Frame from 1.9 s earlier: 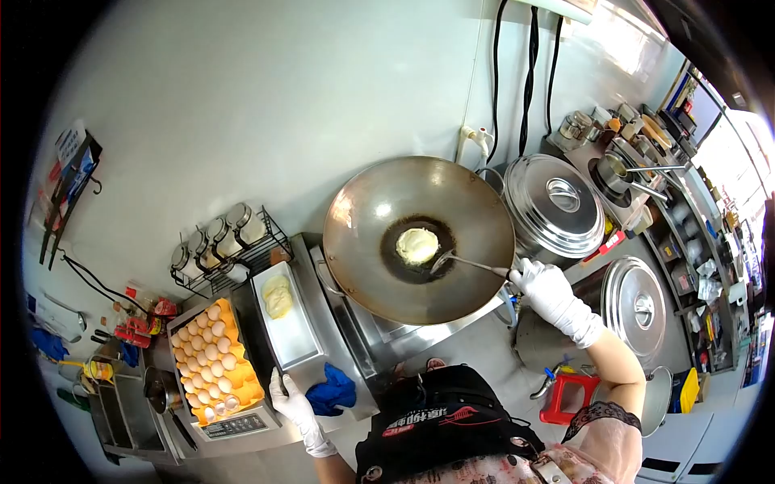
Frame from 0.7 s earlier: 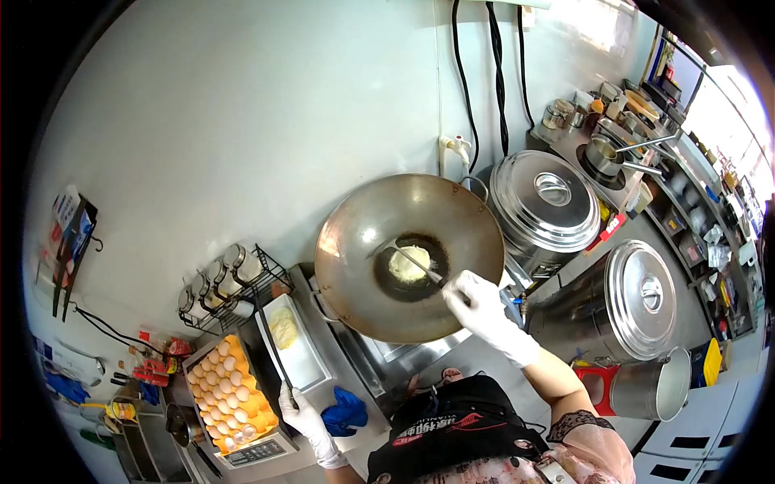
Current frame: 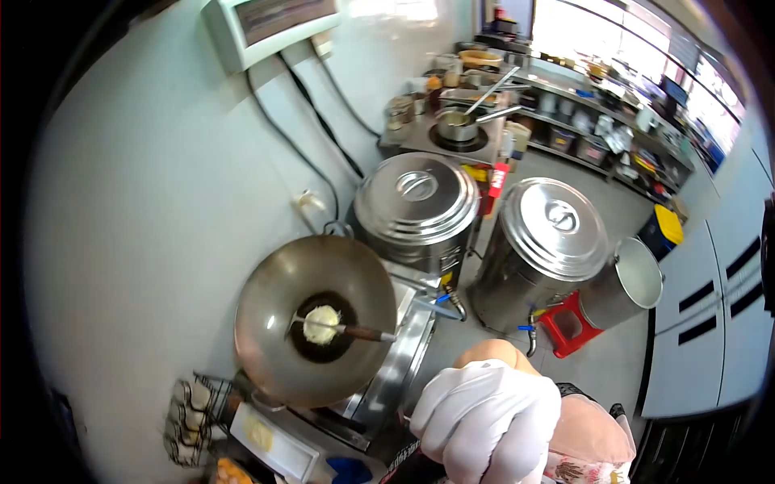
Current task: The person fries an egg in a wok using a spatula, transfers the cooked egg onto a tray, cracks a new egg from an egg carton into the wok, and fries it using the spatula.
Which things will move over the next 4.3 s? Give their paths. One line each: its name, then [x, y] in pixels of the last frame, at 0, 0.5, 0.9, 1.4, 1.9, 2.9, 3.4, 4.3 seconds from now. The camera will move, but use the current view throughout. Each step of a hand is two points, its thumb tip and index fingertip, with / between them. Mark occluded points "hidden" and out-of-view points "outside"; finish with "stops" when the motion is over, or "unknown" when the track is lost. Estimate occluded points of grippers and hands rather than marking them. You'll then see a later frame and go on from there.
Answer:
metal spatula with wooden handle: [337, 328] [337, 328] [337, 328] [337, 328] [332, 326] [339, 313] [339, 307] [333, 304]
pair of long dark chopsticks: [255, 445] [257, 441] [256, 445] hidden hidden [255, 481] stops
left hand: [286, 473]/[277, 470] [278, 457]/[272, 456] [277, 459]/[270, 458] [275, 465]/[268, 464] [279, 483]/[270, 481] outside stops
right hand: outside outside outside [361, 423]/[383, 407] [354, 324]/[354, 317] [366, 323]/[350, 313] [366, 320]/[350, 307] [353, 317]/[338, 304]

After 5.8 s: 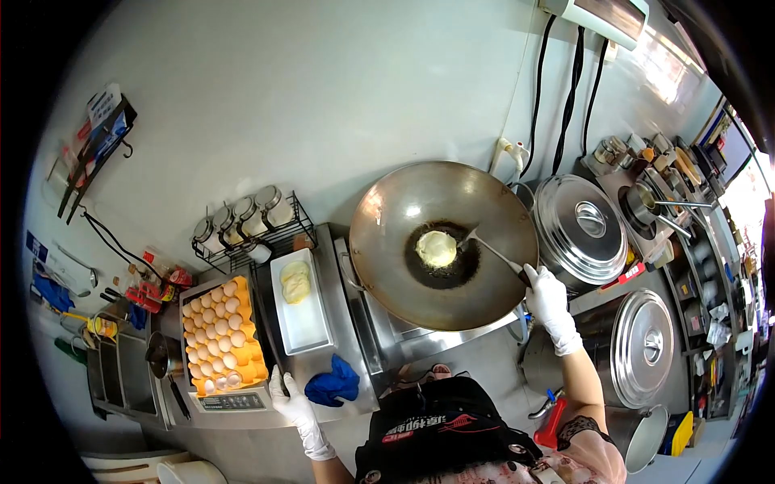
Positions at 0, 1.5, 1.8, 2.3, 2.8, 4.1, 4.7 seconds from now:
metal spatula with wooden handle: [499, 254] [503, 272] [495, 255] [504, 253] [507, 270] [506, 288] [501, 292]
right hand: [534, 282]/[528, 263] [535, 303]/[537, 285] [529, 285]/[524, 268] [536, 294]/[536, 271] [536, 313]/[539, 292] [535, 327]/[539, 307] [532, 325]/[534, 308]

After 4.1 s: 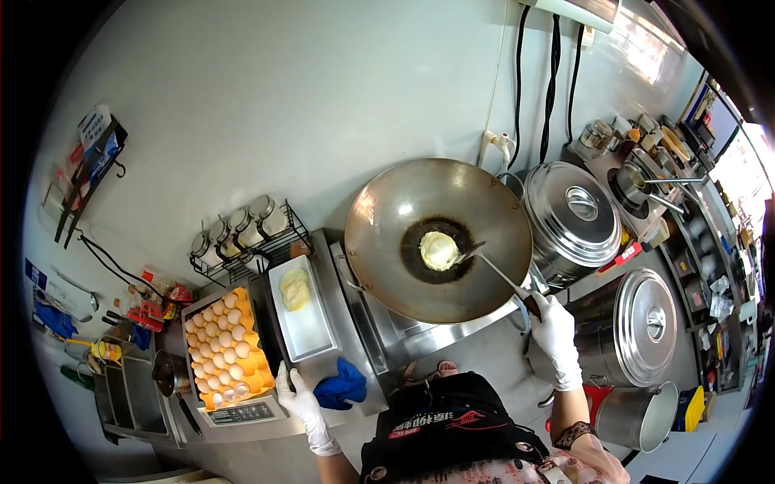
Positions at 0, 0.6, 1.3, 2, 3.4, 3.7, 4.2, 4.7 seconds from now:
metal spatula with wooden handle: [503, 276] [499, 280] [494, 251] [502, 246] [493, 235] [495, 242] [477, 248] [474, 233]
right hand: [535, 312]/[537, 291] [532, 310]/[532, 293] [528, 282]/[525, 264] [526, 259]/[522, 265] [514, 253]/[507, 257] [517, 254]/[513, 259] [504, 255]/[497, 260] [506, 243]/[495, 248]

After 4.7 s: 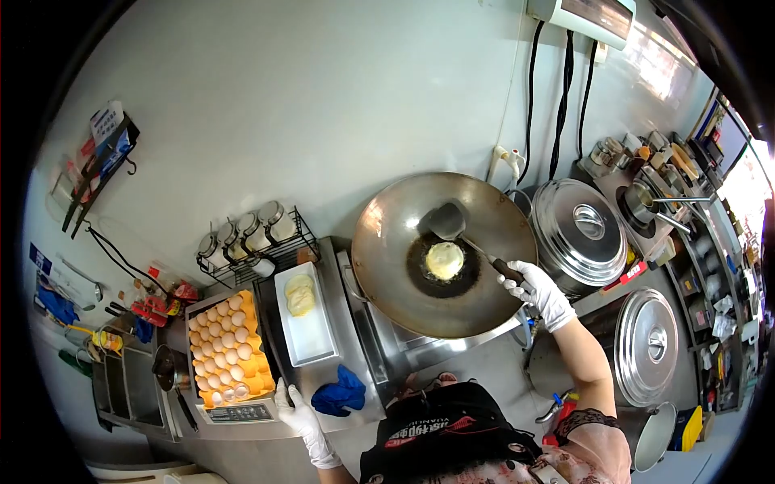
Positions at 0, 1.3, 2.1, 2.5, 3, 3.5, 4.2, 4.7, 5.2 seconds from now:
metal spatula with wooden handle: [480, 249] [512, 264] [491, 284] [501, 290] [501, 289] [502, 287] [486, 250] [505, 256] [504, 268]
fried egg: [444, 260] [445, 261] [433, 264] [438, 262] [439, 262] [440, 262] [427, 254] [446, 264] [435, 260]
left hand: [290, 385]/[281, 377] [297, 374]/[287, 366] [281, 381]/[272, 372] [284, 376]/[276, 368] [286, 376]/[278, 368] [289, 376]/[281, 368] [288, 378]/[279, 370] [294, 371]/[286, 361] [294, 371]/[287, 361]
right hand: [511, 261]/[500, 266] [536, 304]/[538, 283] [531, 324]/[527, 299] [538, 325]/[527, 299] [535, 322]/[531, 302] [535, 317]/[525, 295] [522, 279]/[508, 260] [542, 293]/[535, 269] [541, 301]/[534, 279]

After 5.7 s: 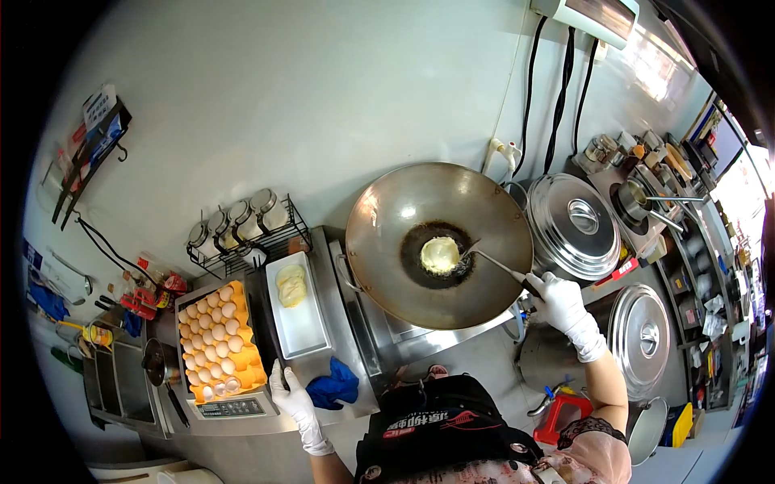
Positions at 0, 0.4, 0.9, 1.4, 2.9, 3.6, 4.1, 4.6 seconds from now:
metal spatula with wooden handle: [500, 265] [508, 251] [494, 261] [472, 250] [498, 258] [462, 237] [455, 230] [440, 219]
fried egg: [440, 254] [439, 252] [438, 253] [431, 252] [437, 255] [409, 243] [402, 235] [390, 226]
left hand: [286, 368]/[278, 359] [288, 364]/[279, 355] [286, 366]/[278, 356] [282, 368]/[273, 359] [284, 371]/[276, 362] [283, 376]/[273, 368] stops
right hand: [536, 296]/[528, 275] [538, 286]/[536, 268] [517, 273]/[512, 278] [501, 264]/[490, 266] [540, 276]/[526, 260] [510, 245]/[492, 231] [500, 236]/[484, 222] [482, 224]/[468, 211]

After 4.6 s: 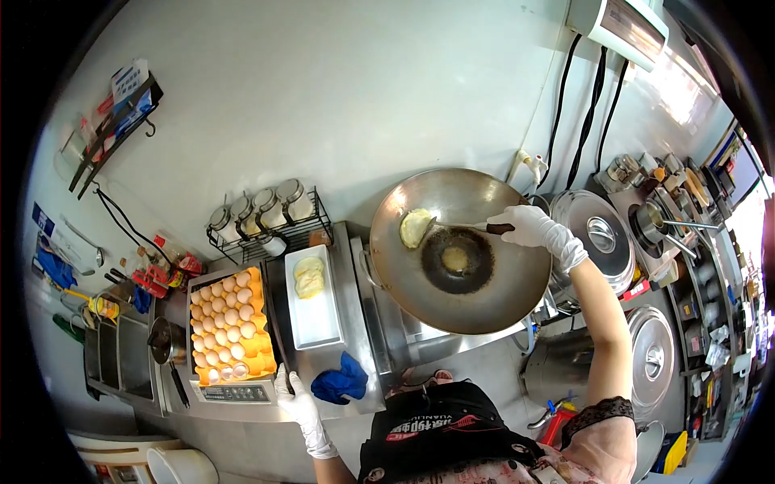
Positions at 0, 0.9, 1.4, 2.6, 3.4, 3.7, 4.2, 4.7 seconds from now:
metal spatula with wooden handle: [466, 225] [438, 210] [425, 208] [409, 220] [417, 215] [421, 213] [424, 212] [442, 206]
pair of long dark chopsticks: [279, 334] [397, 300] [395, 280] [397, 265] [396, 256] [396, 252] [393, 255] [392, 260]
left hand: [292, 372]/[283, 362] [377, 317]/[378, 305] [385, 286]/[386, 284] [383, 274]/[383, 275] [385, 263]/[384, 264] [385, 258]/[385, 258] [385, 260]/[384, 260] [381, 267]/[380, 265]
right hand: [507, 234]/[494, 219] [459, 208]/[447, 201] [432, 206]/[428, 202] [393, 195]/[398, 189] [389, 187]/[393, 180] [394, 187]/[397, 177] [405, 190]/[407, 178] [441, 191]/[441, 184]

